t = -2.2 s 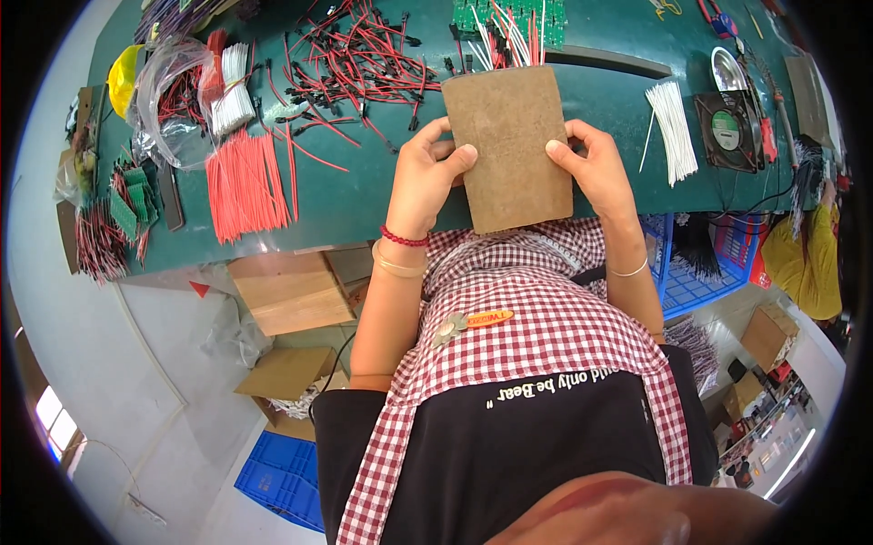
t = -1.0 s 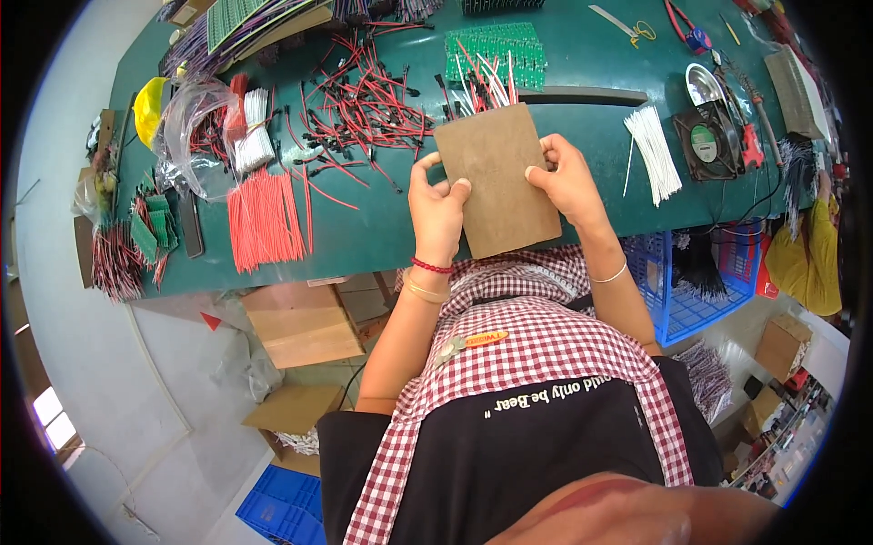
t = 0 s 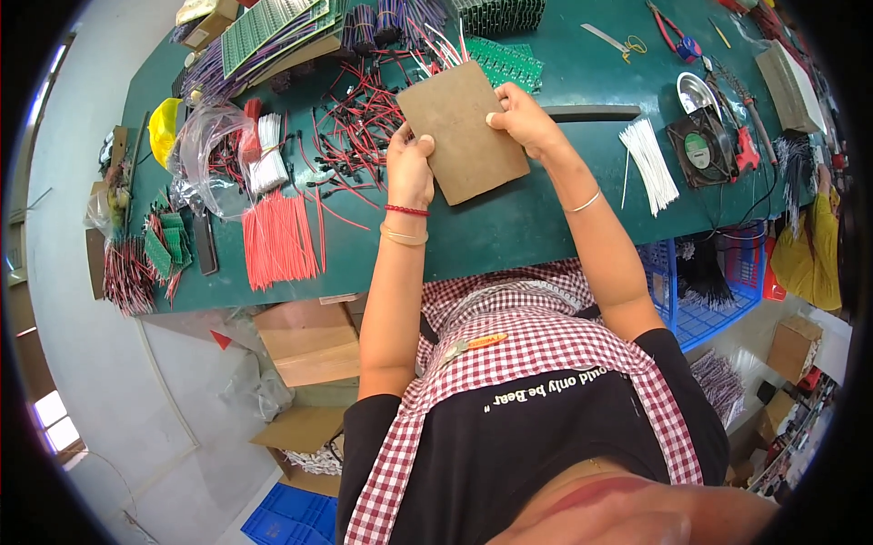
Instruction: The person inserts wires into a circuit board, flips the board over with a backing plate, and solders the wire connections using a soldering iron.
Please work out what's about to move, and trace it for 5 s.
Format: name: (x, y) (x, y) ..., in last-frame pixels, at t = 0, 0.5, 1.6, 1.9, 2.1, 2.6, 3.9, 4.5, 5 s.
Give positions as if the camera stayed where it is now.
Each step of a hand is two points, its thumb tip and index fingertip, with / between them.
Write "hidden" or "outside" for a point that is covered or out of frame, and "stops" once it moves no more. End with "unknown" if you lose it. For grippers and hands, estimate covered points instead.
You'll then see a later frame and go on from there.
brown backing plate: (462, 132) (460, 140) (471, 174) (515, 246) (519, 251) (485, 240) (488, 232) (490, 228) (499, 235)
green circuit board with red and white wires: hidden hidden (479, 120) (484, 206) (480, 224) (486, 234) (489, 229) (489, 225) (501, 230)
long dark metal bar: (578, 112) (578, 112) (578, 112) (578, 112) (578, 112) (578, 112) (556, 111) (574, 167) (572, 161)
gray and red soldering iron: (753, 114) (753, 114) (753, 114) (753, 114) (753, 114) (753, 114) hidden hidden (760, 133)
left hand: (428, 139)/(421, 116) (426, 145)/(432, 121) (448, 212)/(423, 155) (500, 259)/(510, 209) (492, 256)/(504, 214) (517, 255)/(523, 231) (522, 259)/(535, 225) (518, 261)/(533, 229) (508, 271)/(526, 235)
right hand: (486, 119)/(485, 104) (491, 132)/(485, 104) (497, 170)/(496, 128) (508, 215)/(504, 193) (525, 206)/(505, 200) (566, 255)/(541, 253) (569, 116)/(562, 102) (584, 167)/(563, 155) (769, 161)/(763, 157)

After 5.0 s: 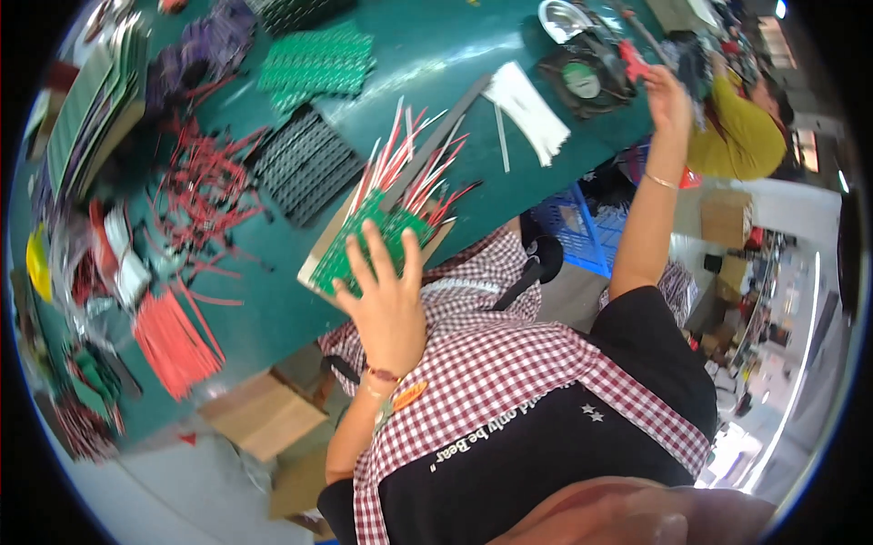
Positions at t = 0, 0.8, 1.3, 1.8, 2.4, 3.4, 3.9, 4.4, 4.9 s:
brown backing plate: (371, 253) (359, 251) (353, 256) stops
green circuit board with red and white wires: (371, 249) (356, 251) stops
gray and red soldering iron: (647, 41) (429, 168) (423, 161) (422, 164) (415, 247) (404, 269) (398, 269) (391, 277) (390, 279)
thin solder wire: hidden hidden hidden hidden (388, 289) (315, 308) (315, 305) stops
left hand: (400, 280)/(404, 235) (412, 256)/(404, 218) (183, 242)/(166, 226) (106, 241)/(103, 238) (382, 302)/(368, 314) (312, 327)/(305, 342) (314, 324)/(308, 340) stops
right hand: (664, 67)/(656, 64) (417, 206)/(422, 177) (423, 197)/(408, 176) (420, 199)/(410, 179) (404, 275)/(405, 258) (461, 292)/(438, 252) (419, 272)/(398, 248) (415, 279)/(392, 257) (414, 281)/(388, 259)

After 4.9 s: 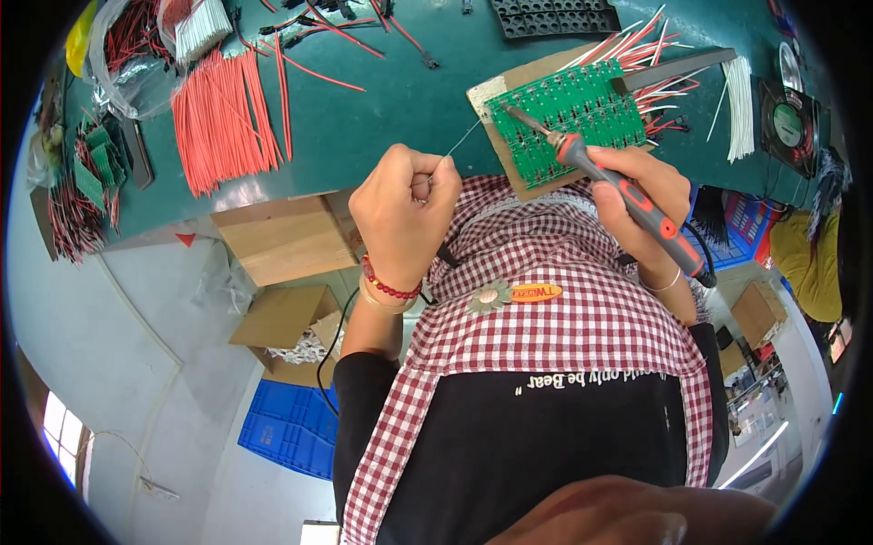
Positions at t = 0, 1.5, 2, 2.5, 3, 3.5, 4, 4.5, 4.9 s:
gray and red soldering iron: (607, 177) (629, 171) (626, 181) (637, 168) (636, 182) (648, 165) (646, 178) (659, 162) (656, 162)
thin solder wire: (460, 142) (500, 122) (511, 124) (524, 106) (534, 112) (542, 97) (551, 103) (550, 94) (555, 91)
left hand: (442, 163)/(431, 176) (483, 138)/(469, 149) (497, 137)/(484, 146) (506, 116)/(495, 125) (516, 123)/(504, 131) (526, 107)/(515, 114) (534, 109)/(524, 112) (533, 104)/(523, 103) (541, 100)/(526, 102)
right hand: (596, 188)/(595, 150) (619, 177)/(622, 142) (617, 182)/(616, 150) (629, 168)/(630, 135) (627, 186)/(630, 151) (638, 168)/(641, 135) (640, 182)/(643, 148) (651, 168)/(655, 135) (647, 168)/(648, 133)

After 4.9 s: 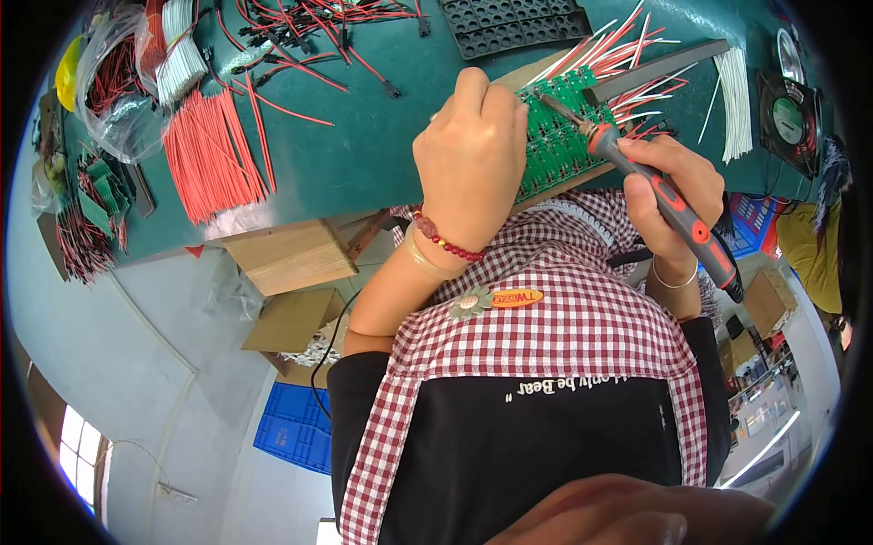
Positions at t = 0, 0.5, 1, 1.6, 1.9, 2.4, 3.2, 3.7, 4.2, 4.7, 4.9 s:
gray and red soldering iron: (638, 172) (663, 177) (662, 154) (654, 166) (648, 165) (655, 174) (661, 174) (711, 118) (692, 95) (689, 68) (694, 63)
thin solder wire: (532, 101) (540, 125) (574, 176) (504, 112) (503, 114) (513, 117) (537, 105) (550, 102) (548, 101) (549, 115) (555, 114)
left hand: (518, 112)/(502, 116) (519, 129)/(509, 122) (523, 180)/(512, 181) (475, 136)/(464, 145) (476, 136)/(466, 145) (488, 140)/(477, 150) (515, 124)/(505, 133) (526, 116)/(513, 124) (526, 116)/(514, 126) (530, 129)/(519, 135) (532, 128)/(521, 134)
right hand: (630, 178)/(629, 143) (645, 197)/(653, 156) (622, 179)/(639, 153) (645, 166)/(647, 139) (642, 167)/(645, 139) (647, 177)/(648, 147) (651, 175)/(653, 143) (717, 132)/(711, 104) (697, 98)/(681, 81) (691, 75)/(677, 65) (680, 68)/(659, 49)

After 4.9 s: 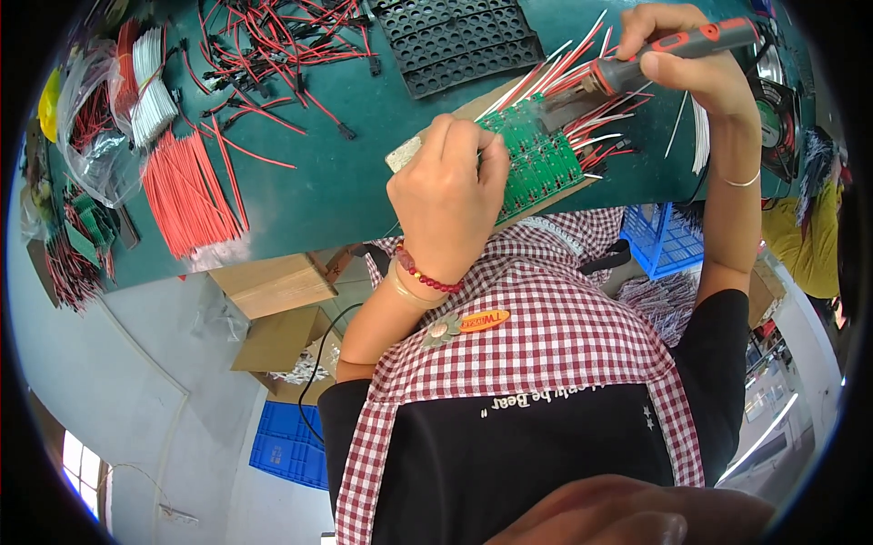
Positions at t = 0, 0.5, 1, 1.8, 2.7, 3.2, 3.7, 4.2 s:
gray and red soldering iron: (649, 60) (652, 52) (653, 57) (712, 85) (645, 211) (634, 225) (648, 213) (649, 215)
thin solder wire: (510, 128) (514, 117) (514, 118) (508, 139) (528, 140) (539, 142) (541, 150) (544, 151)
left hand: (489, 144)/(477, 153) (493, 131)/(485, 143) (491, 131)/(482, 143) (485, 162)/(475, 165) unknown
right hand: (635, 68)/(613, 50) (675, 69)/(644, 44) (659, 62)/(640, 45) (718, 95)/(702, 65) (638, 210)/(647, 191) (627, 228)/(641, 209) (645, 215)/(651, 194) (644, 218)/(649, 195)

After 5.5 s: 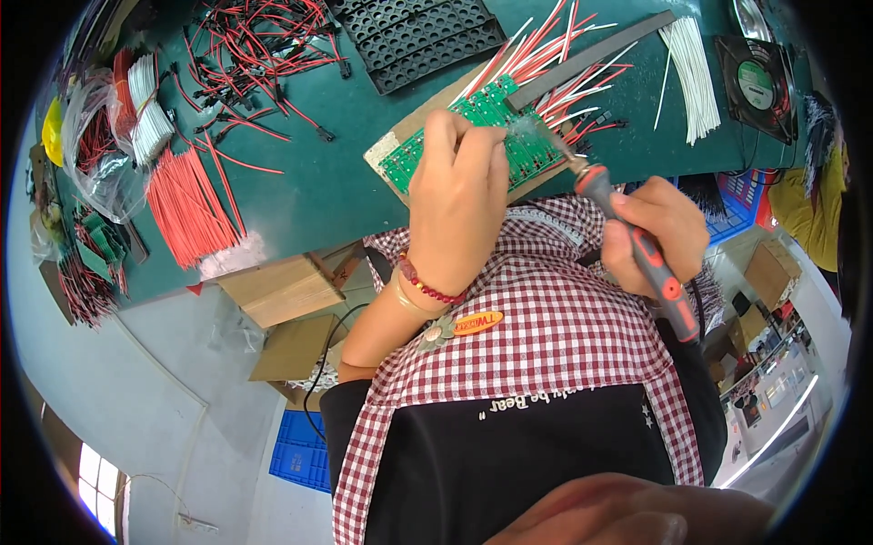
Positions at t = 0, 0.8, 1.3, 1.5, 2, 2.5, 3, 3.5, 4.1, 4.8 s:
gray and red soldering iron: (615, 217) (629, 209) (629, 206) (624, 208) (617, 208) (595, 223) (612, 217) (620, 216) (602, 223) (607, 226)
thin solder wire: (514, 128) (525, 140) (526, 143) (525, 142) (498, 141) (503, 140) (504, 147) (512, 150) (487, 148) (492, 144)
left hand: (500, 147)/(492, 147) (512, 148)/(499, 148) (516, 153)/(501, 153) (513, 152)/(501, 151) (472, 157)/(460, 158) (483, 148)/(472, 150) (488, 160)/(476, 161) (499, 160)/(487, 161) (468, 162)/(462, 160) (474, 157)/(465, 152)
right hand: (604, 219)/(618, 199) (622, 215)/(627, 191) (621, 210)/(628, 187) (620, 211)/(626, 187) (612, 213)/(618, 188) (582, 223)/(591, 204) (605, 220)/(612, 195) (610, 223)/(617, 195) (592, 227)/(601, 204) (591, 228)/(604, 206)

